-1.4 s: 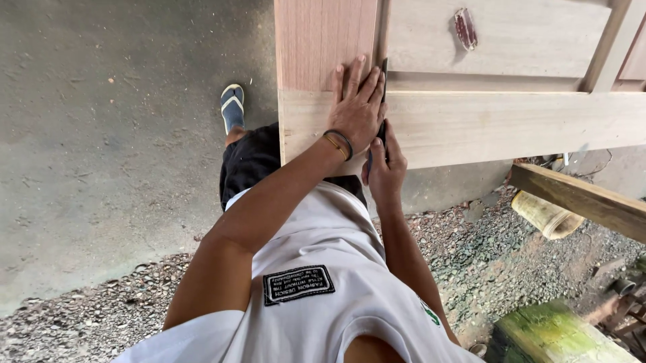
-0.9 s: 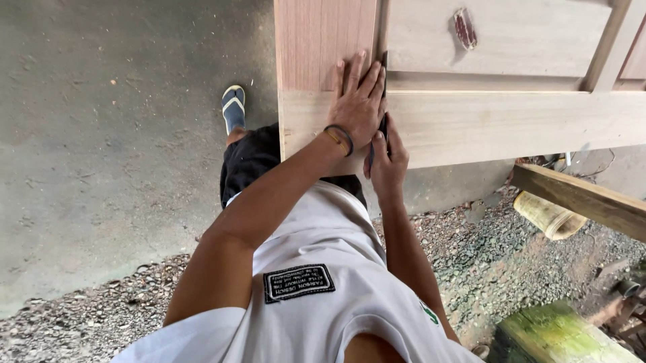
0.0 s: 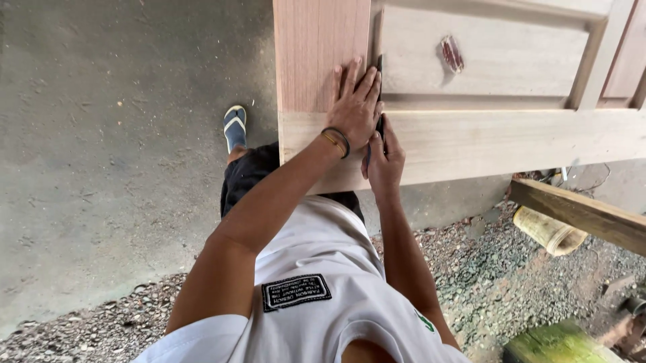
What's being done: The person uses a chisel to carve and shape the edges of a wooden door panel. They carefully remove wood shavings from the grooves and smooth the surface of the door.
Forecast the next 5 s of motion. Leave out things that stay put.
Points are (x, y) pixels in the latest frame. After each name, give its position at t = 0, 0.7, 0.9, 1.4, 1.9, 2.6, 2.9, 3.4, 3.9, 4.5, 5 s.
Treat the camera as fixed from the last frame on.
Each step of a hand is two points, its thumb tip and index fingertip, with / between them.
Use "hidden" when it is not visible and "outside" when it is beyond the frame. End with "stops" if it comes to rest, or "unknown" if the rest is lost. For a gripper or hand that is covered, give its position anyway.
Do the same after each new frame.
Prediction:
chisel with a dark blue handle: (381, 117) (382, 95) (382, 88) (383, 79) (389, 71) (415, 94) (423, 106) (425, 108) (430, 111) (430, 86) (467, 83)
left hand: (384, 104)/(379, 74) (385, 83)/(381, 52) (385, 76)/(383, 48) (381, 72)/(383, 39) (382, 53)/(380, 22) outside outside (375, 39)/outside (380, 4)/(380, 3) (413, 7)/(407, 22) (430, 46)/(436, 61)
right hand: (376, 134)/(380, 112) (378, 111)/(382, 87) (380, 108)/(381, 83) (377, 94)/(381, 73) (385, 89)/(393, 69) (412, 117)/(419, 95) (420, 128)/(430, 106) (420, 129)/(431, 108) (422, 132)/(434, 113) (431, 114)/(421, 100) (441, 79)/(449, 63)

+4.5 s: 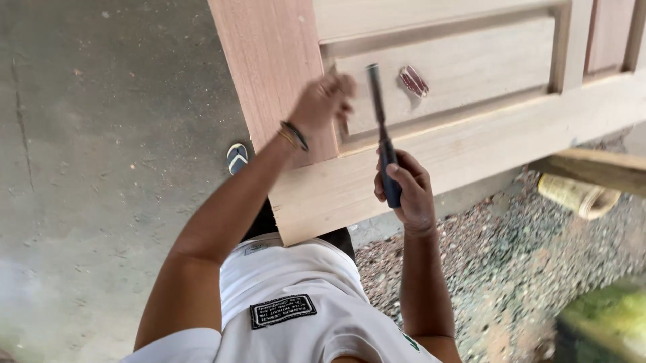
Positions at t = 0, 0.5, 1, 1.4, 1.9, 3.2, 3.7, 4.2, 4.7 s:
chisel with a dark blue handle: (385, 139) (420, 129) (379, 21) (369, 16) (363, 22) (375, 43) (398, 48) (363, 68) (294, 191)
left hand: (350, 78)/(350, 89) (380, 98)/(390, 106) (292, 153)/(268, 138) (290, 149)/(266, 138) (290, 149)/(267, 137) (292, 145)/(269, 136) (354, 124)/(335, 92) (329, 164)/(332, 163) (275, 156)/(285, 167)
right hand: (390, 166)/(379, 152) (392, 134)/(395, 120) (360, 39)/(355, 36) (351, 36)/(346, 35) (343, 49)/(343, 42) (350, 56)/(355, 50) (370, 59)/(374, 53) (335, 85)/(339, 81) (386, 106)/(381, 90)

